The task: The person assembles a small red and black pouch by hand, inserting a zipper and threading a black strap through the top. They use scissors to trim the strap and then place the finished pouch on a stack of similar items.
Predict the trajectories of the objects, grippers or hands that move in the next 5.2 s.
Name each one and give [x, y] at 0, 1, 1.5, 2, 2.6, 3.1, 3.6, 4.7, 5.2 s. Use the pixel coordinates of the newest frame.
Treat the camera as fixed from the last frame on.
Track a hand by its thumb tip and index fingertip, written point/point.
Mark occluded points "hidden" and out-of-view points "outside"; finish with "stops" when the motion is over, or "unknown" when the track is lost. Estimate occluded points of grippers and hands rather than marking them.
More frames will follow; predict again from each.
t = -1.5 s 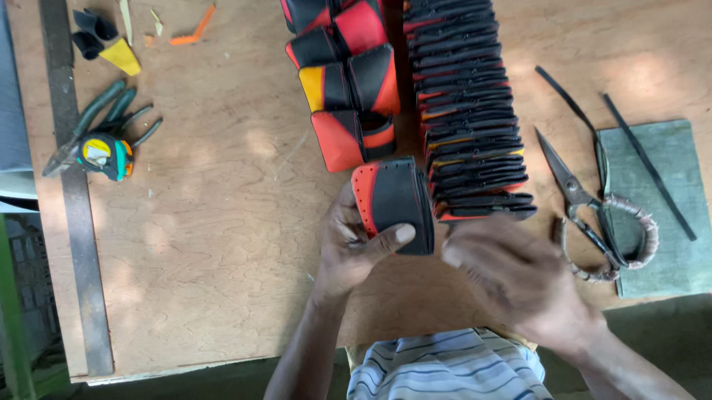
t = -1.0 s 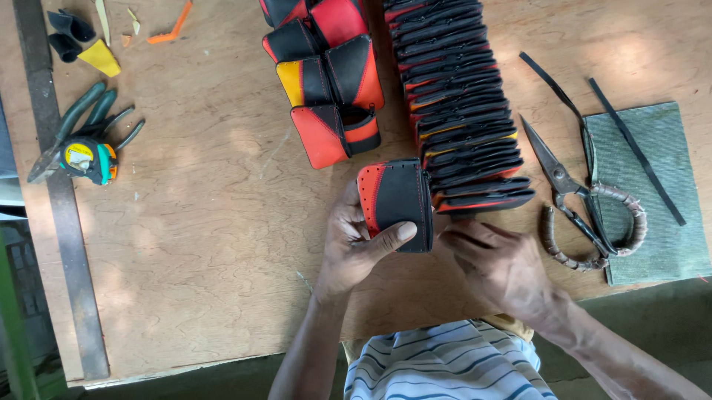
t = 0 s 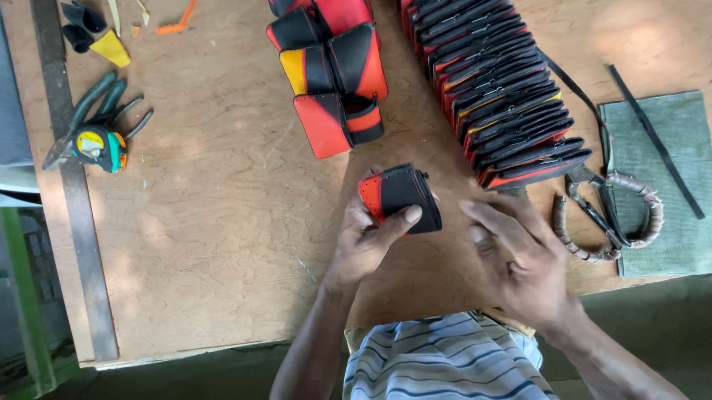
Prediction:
small red and black zipper pouch: [399, 200] [420, 243] [424, 258] [423, 246] [425, 246] [412, 267] [415, 256] [397, 222] [404, 211]
left hand: [418, 212]/[422, 193] [411, 292]/[416, 224] [416, 243]/[418, 239] [430, 300]/[411, 220] [402, 301]/[400, 231] [409, 267]/[408, 253] [416, 262]/[410, 243] [414, 255]/[411, 220] [428, 258]/[405, 189]
right hand: [478, 233]/[473, 211] [425, 238]/[422, 229] [430, 229]/[430, 229] [427, 238]/[422, 225] [430, 263]/[423, 223] [423, 267]/[426, 249] [424, 255]/[424, 240] [415, 270]/[416, 197] [412, 250]/[420, 187]

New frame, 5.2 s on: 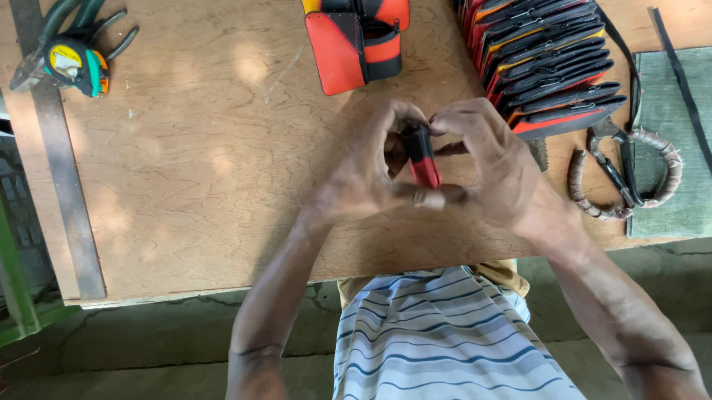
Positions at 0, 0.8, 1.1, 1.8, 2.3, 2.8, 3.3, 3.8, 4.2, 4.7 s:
small red and black zipper pouch: [419, 153] [424, 160] [427, 164] [437, 178] [438, 174] [451, 166] [414, 158] [433, 169] [432, 164] [426, 165]
left hand: [443, 206]/[422, 130] [403, 150]/[403, 157] [412, 168]/[401, 174] [432, 156]/[417, 168] [443, 159]/[419, 165] [439, 173]/[422, 168] [416, 174]/[407, 161] [427, 171]/[416, 161] [428, 154]/[419, 148] [432, 163]/[423, 142]
right hand: [424, 197]/[441, 125] [445, 158]/[446, 149] [447, 161]/[449, 156] [437, 174]/[439, 170] [445, 169]/[446, 159] [432, 190]/[446, 145] [430, 178]/[432, 150] [442, 176]/[441, 157] [445, 149]/[440, 148] [450, 150]/[457, 155]

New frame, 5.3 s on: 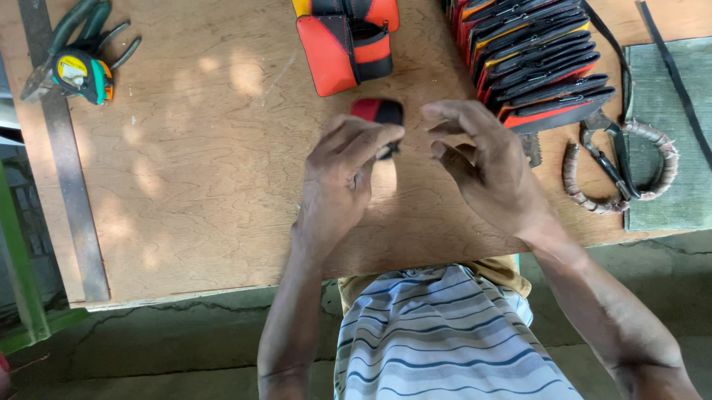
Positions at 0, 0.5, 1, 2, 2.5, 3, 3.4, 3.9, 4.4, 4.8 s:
small red and black zipper pouch: [380, 122] [395, 144] [412, 140] [410, 153] [412, 149] [427, 162] [425, 195] [422, 189] stops
left hand: [376, 152]/[398, 128] [388, 150]/[368, 104] [424, 161]/[391, 100] [411, 158]/[403, 125] [400, 156]/[385, 136] [410, 197]/[418, 162] [425, 189]/[411, 184] [413, 174]/[418, 174] [415, 184]/[415, 171] [417, 187]/[417, 174]
right hand: [435, 154]/[428, 111] [413, 164]/[411, 133] [446, 160]/[445, 153] [437, 154]/[429, 145] [429, 155]/[412, 138] [439, 163]/[435, 143] [441, 189]/[434, 170] [446, 187]/[436, 166] [438, 181]/[436, 173] [437, 184]/[442, 176]

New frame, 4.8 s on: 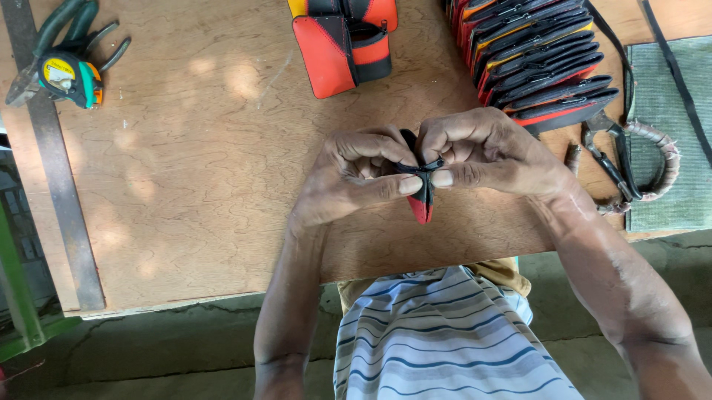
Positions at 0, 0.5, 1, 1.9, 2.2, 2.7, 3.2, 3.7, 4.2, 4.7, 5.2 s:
small red and black zipper pouch: [421, 186] [419, 184] [414, 166] [414, 158] [413, 154] [411, 153] [410, 151] [408, 145] [405, 157] [406, 156] [400, 157]
left hand: [414, 186]/[413, 174] [415, 188]/[411, 176] [410, 182]/[410, 125] [410, 171]/[418, 85] [412, 166]/[419, 81] [408, 164]/[416, 80] [408, 171]/[417, 84] [408, 163]/[412, 81] [410, 190]/[414, 88] [414, 197]/[414, 84] [406, 186]/[406, 98]
right hand: [434, 183]/[439, 176] [439, 185]/[441, 182] [427, 176]/[425, 166] [432, 167]/[424, 151] [427, 161]/[423, 148] [421, 157]/[427, 148] [430, 164]/[425, 143] [419, 153]/[423, 137] [427, 183]/[415, 143] [431, 182]/[417, 143] [423, 183]/[412, 144]

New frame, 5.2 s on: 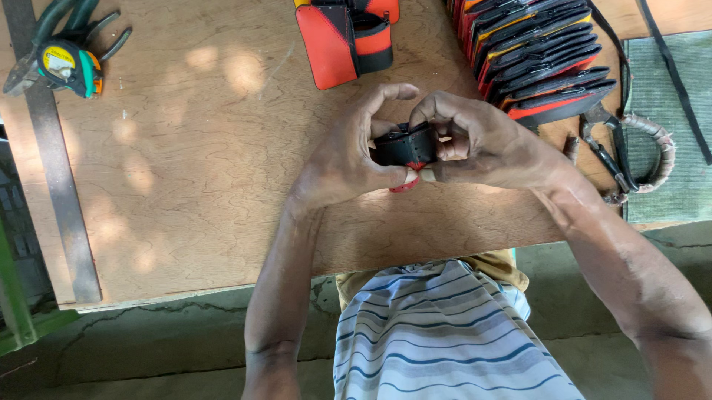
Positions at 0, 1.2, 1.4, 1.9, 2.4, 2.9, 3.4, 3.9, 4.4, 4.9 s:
small red and black zipper pouch: [406, 151] [412, 166] [413, 174] [400, 182] [414, 185] [416, 180] [421, 176] [422, 168] [427, 165] [425, 175]
tiny black strap offcut: hidden hidden hidden [452, 173] [411, 214] [415, 206] [419, 201] [427, 195] [432, 191] [424, 199]
left hand: [412, 179]/[413, 92] [428, 184]/[409, 115] [420, 194]/[418, 125] [343, 188]/[352, 132] [407, 186]/[412, 168] [413, 176]/[415, 170] [412, 171]/[411, 168] [418, 171]/[416, 137] [423, 178]/[415, 140] [425, 194]/[423, 152]
right hand: [428, 178]/[418, 138] [455, 174]/[423, 159] [442, 172]/[413, 155] [442, 153]/[429, 106] [433, 189]/[420, 158] [436, 168]/[432, 163] [437, 169]/[437, 160] [442, 168]/[442, 156] [440, 176]/[444, 157] [437, 188]/[413, 165]

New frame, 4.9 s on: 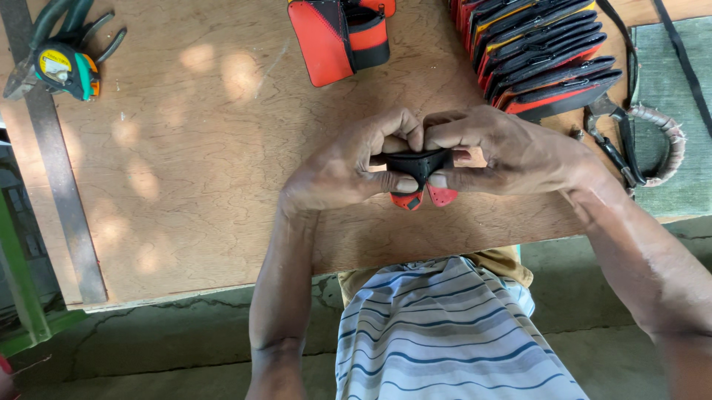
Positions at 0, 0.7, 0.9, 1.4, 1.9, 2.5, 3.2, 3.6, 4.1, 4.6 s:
small red and black zipper pouch: [419, 173] [417, 161] [418, 158] [422, 155] [422, 156] [415, 160] [406, 145] [399, 144] [393, 120] [408, 127]
tiny black strap offcut: [413, 203] [413, 190] [413, 186] [418, 180] [415, 199] [415, 199] [415, 199] [420, 174] [433, 209] [442, 234]
left hand: [420, 193]/[417, 151] [416, 178]/[413, 135] [411, 171]/[411, 130] [421, 214]/[422, 115] [418, 181]/[419, 119] [412, 185]/[411, 130] [407, 161]/[394, 119] [392, 138]/[376, 112] [383, 137]/[388, 108] [396, 150]/[391, 130]
right hand: [433, 187]/[407, 164] [433, 182]/[417, 156] [436, 174]/[420, 149] [439, 164]/[430, 143] [437, 174]/[422, 146] [439, 181]/[427, 158] [452, 151]/[455, 102] [428, 188]/[433, 163] [448, 206]/[437, 194] [431, 160]/[425, 144]

